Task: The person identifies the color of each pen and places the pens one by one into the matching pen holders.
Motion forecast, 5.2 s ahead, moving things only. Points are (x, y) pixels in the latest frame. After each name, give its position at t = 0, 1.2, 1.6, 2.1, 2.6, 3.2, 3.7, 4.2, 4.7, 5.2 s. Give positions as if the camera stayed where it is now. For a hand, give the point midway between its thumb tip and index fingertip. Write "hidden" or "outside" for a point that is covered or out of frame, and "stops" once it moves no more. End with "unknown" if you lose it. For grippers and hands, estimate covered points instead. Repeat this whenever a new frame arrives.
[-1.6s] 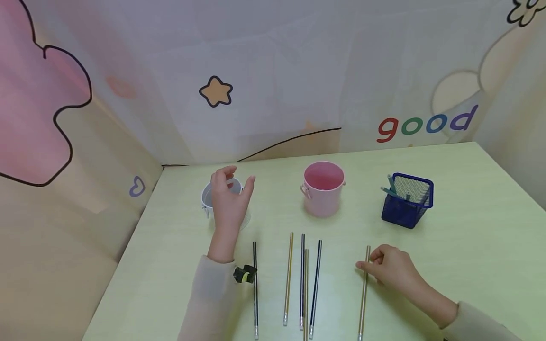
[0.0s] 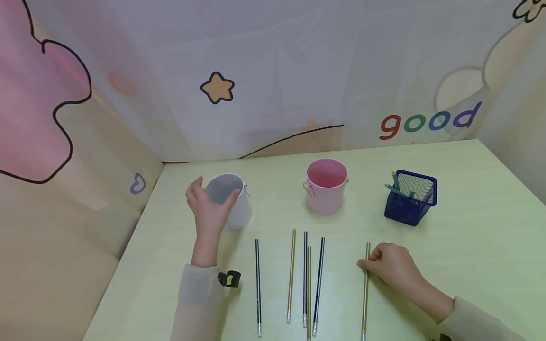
gold pencil: (366, 291) (367, 291) (366, 290) (366, 288) (365, 283) (360, 278) (354, 273) (350, 263) (349, 248) (347, 236)
right hand: (362, 258) (362, 261) (362, 260) (359, 258) (361, 254) (358, 246) (354, 243) (354, 239) (354, 231) (353, 224)

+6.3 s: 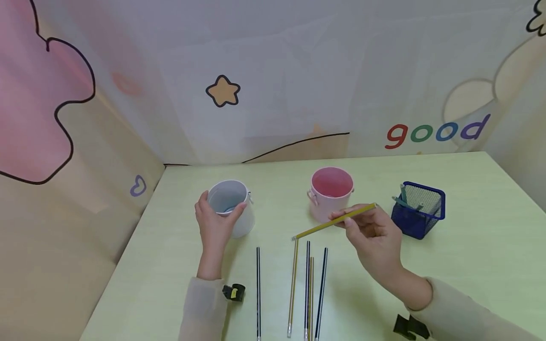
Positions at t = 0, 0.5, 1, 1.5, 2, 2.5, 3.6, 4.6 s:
gold pencil: (334, 222) (317, 213) (306, 207) (287, 199) (271, 194) (261, 191) (249, 197) (237, 203)
right hand: (343, 213) (327, 205) (314, 201) (294, 196) (278, 191) (270, 188) (262, 193) (251, 196)

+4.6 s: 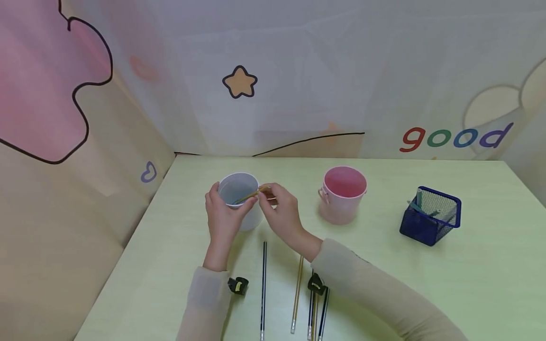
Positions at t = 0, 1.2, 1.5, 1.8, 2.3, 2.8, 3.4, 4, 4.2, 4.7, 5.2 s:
right hand: (263, 191) (265, 192) (269, 192) (278, 192) (291, 196) (299, 203) (307, 216) (315, 232) (315, 239) (317, 249) (320, 255)

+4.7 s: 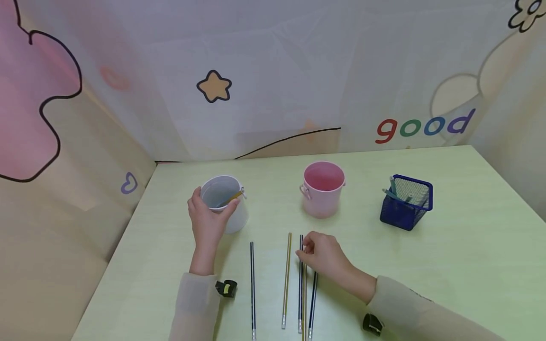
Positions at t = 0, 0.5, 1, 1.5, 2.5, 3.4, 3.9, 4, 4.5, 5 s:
gold pencil: (305, 298) (304, 298) (304, 298) (309, 298) (315, 297) (320, 292) (320, 288) (319, 288) (317, 283) (315, 270)
dark striped pencil: (314, 291) (319, 295) (324, 297) (328, 299) (337, 301) stops
right hand: (302, 245) (305, 250) (307, 255) (310, 259) (312, 264) (312, 255) (311, 255) (311, 255) (309, 247) (314, 234)

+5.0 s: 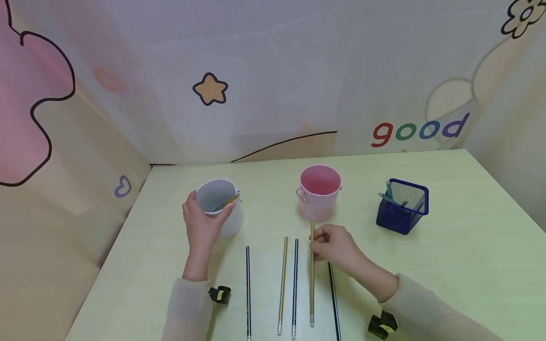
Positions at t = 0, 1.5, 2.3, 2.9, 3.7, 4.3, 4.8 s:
gold pencil: (312, 275) (297, 221) (285, 210) (275, 203) (264, 204) (258, 201) (252, 202)
right hand: (311, 238) (309, 204) (297, 201) (286, 201) (273, 201) (270, 201) (264, 202)

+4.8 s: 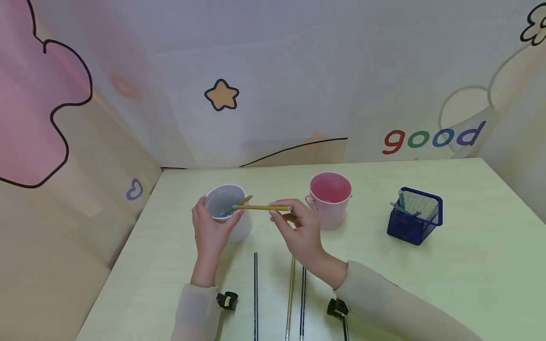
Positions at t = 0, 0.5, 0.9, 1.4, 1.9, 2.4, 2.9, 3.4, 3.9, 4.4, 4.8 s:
gold pencil: (261, 207) (254, 205) (247, 206) (244, 205) (240, 205) (237, 207) stops
right hand: (274, 208) (268, 205) (261, 205) (254, 204) (250, 204) (248, 204) (248, 205) (254, 204) (259, 207) (263, 214) (269, 219)

